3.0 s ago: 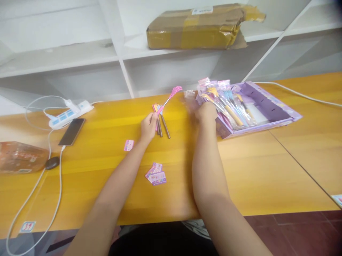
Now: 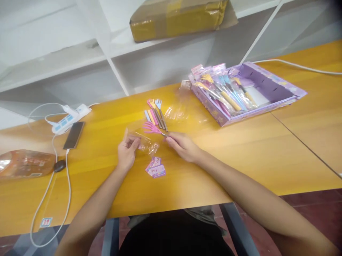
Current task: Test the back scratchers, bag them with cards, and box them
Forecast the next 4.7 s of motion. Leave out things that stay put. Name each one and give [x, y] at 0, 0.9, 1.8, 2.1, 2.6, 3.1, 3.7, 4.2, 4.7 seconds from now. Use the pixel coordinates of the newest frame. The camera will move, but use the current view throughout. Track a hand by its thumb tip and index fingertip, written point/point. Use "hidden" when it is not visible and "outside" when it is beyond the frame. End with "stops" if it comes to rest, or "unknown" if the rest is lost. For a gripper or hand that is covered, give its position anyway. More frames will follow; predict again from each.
pink back scratcher: [163, 134] [159, 149] [160, 145] [160, 143] [157, 145] [146, 142] [140, 143] [135, 141] [136, 142]
clear plastic bag: hidden [125, 138] [119, 137] [121, 138] [130, 139] [125, 138] [116, 140] [118, 134] [125, 135]
right hand: [165, 140]/[168, 146] [164, 149]/[165, 150] [164, 147]/[166, 148] [163, 145]/[169, 149] [162, 148]/[167, 151] [163, 147]/[166, 150] [161, 150]/[164, 151] [162, 152]/[161, 154] [159, 156]/[160, 155]

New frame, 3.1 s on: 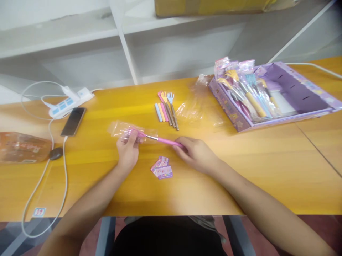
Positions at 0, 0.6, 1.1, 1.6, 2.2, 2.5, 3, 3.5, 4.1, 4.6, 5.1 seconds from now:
pink back scratcher: [155, 139] [148, 140] [143, 136] [144, 138] [139, 138] [142, 133] [140, 132] [141, 132] [150, 136] [149, 140] [146, 143]
clear plastic bag: [133, 132] [122, 133] [125, 127] [132, 128] [131, 129] [136, 126] [136, 127] [137, 126] [145, 129] [144, 134] [139, 134]
left hand: [136, 131]/[137, 135] [155, 143]/[153, 143] [147, 137]/[146, 139] [152, 141]/[151, 142] [170, 158]/[168, 158] [169, 156]/[169, 159] [157, 145]/[158, 149] [164, 150]/[163, 153] [172, 166]/[169, 159] [173, 166]/[168, 168] [171, 166]/[170, 170]
right hand: [174, 146]/[176, 149] [172, 150]/[173, 150] [172, 153]/[170, 154] [169, 157]/[169, 155] [166, 158]/[169, 157] [167, 164]/[170, 160] [175, 159]/[165, 148] [171, 161]/[168, 159] [167, 162]/[164, 155] [168, 162]/[168, 154] [168, 161]/[176, 164]

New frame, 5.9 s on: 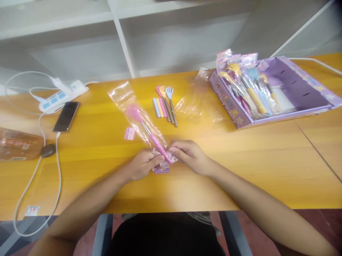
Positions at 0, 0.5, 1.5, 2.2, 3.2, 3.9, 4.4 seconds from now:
pink back scratcher: [149, 133] [171, 148] [162, 188] [163, 191] [166, 199] stops
clear plastic bag: [143, 124] [171, 141] [161, 185] [162, 188] [165, 191] stops
purple label card: [161, 168] [162, 167] [162, 166] [169, 146] [167, 143] [177, 130] [166, 141]
left hand: [165, 157]/[160, 169] [164, 166]/[165, 175] [151, 136]/[147, 145] [155, 138]/[155, 140] [161, 152]/[156, 141] [157, 145]/[161, 148] [153, 142]/[161, 142]
right hand: [169, 150]/[173, 159] [169, 151]/[169, 155] [162, 173]/[165, 162] [178, 148]/[180, 150] [175, 144]/[175, 146] [182, 135]/[188, 130] [173, 142]/[175, 141]

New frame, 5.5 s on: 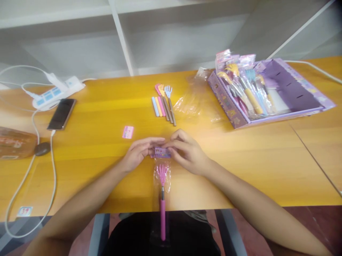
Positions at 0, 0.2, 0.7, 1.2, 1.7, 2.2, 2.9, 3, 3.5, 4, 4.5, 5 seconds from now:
pink back scratcher: [163, 198] [163, 198] [164, 195] [164, 194] [165, 194] [164, 195] [165, 191] [166, 187] [166, 155] [284, 71] [249, 88] [266, 85]
clear plastic bag: [162, 192] [162, 192] [163, 191] [163, 189] [163, 190] [163, 191] [165, 187] [166, 184] [161, 146] [308, 40] [249, 78] [266, 69]
purple label card: [162, 152] [162, 152] [165, 149] [164, 148] [163, 147] [164, 147] [164, 144] [165, 141] [143, 113] outside [250, 47] [268, 28]
left hand: [152, 143]/[164, 140] [151, 143]/[164, 139] [163, 156]/[163, 132] [164, 156]/[165, 144] [163, 154]/[165, 145] [163, 152]/[161, 146] [163, 159]/[163, 141] [166, 164]/[165, 140] [147, 137]/[143, 126] [147, 136]/[144, 137] [149, 137]/[145, 142] [151, 139]/[148, 144]
right hand: [170, 149]/[162, 149] [170, 149]/[163, 144] [172, 141]/[172, 127] [169, 148]/[165, 148] [167, 151]/[165, 150] [165, 152]/[162, 139] [168, 147]/[167, 135] [169, 143]/[169, 132] [165, 157]/[167, 156] [277, 71]/[265, 77] [245, 95]/[245, 89] [263, 91]/[265, 80]

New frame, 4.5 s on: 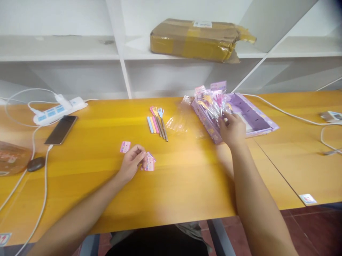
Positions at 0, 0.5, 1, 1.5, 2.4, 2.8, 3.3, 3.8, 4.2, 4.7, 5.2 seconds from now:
pink back scratcher: [222, 114] [232, 113] [220, 116] stops
clear plastic bag: [221, 107] [229, 102] [218, 111] stops
purple label card: [218, 87] [226, 78] [206, 93] stops
blue-claw metal back scratcher: [164, 124] [164, 124] [164, 124] [164, 124] [169, 127] [172, 129] [168, 125] [184, 139] [184, 141] [185, 143] [186, 144]
light blue handle grip: [150, 125] [150, 125] [150, 125] [150, 125] [150, 123] [144, 123] [144, 149] [149, 158] stops
left hand: [146, 151]/[143, 156] [148, 152]/[145, 157] [149, 154]/[147, 159] [136, 147]/[136, 148] [150, 128]/[148, 131] [144, 130]/[141, 130] [141, 154]/[142, 156] [149, 162]/[146, 165] stops
right hand: [220, 119]/[219, 114] [230, 116]/[231, 109] [228, 123]/[221, 124] [173, 145]/[168, 145] [172, 138]/[175, 139] [172, 139]/[176, 140] [172, 139]/[172, 145] [169, 147]/[166, 154] [169, 148]/[165, 151] [169, 150]/[164, 151] [168, 152]/[161, 155]

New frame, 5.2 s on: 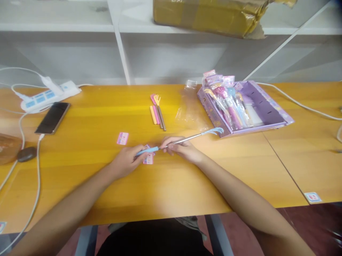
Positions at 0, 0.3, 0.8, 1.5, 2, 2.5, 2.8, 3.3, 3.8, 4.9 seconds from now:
blue-claw metal back scratcher: [190, 138] [192, 140] [192, 142] [186, 136] [187, 137] [180, 142] [175, 145] [171, 149] [170, 150] [173, 172]
light blue handle grip: [148, 151] [147, 151] [145, 152] [145, 150] [144, 149] [141, 149] [141, 151] [141, 152] [141, 152] [83, 183]
left hand: [147, 153]/[145, 157] [147, 153]/[146, 157] [147, 154]/[144, 159] [145, 152]/[144, 157] [144, 151]/[142, 156] [144, 151]/[139, 158] [145, 153]/[141, 159] [146, 154]/[141, 160] [146, 154]/[141, 161] [109, 160]/[100, 175]
right hand: [168, 146]/[161, 148] [167, 147]/[157, 148] [164, 148]/[152, 147] [175, 132]/[162, 129] [204, 122]/[182, 132] [192, 129]/[170, 140] [182, 135]/[161, 145] [173, 140]/[152, 145] [169, 142]/[149, 146] [207, 158]/[193, 163]

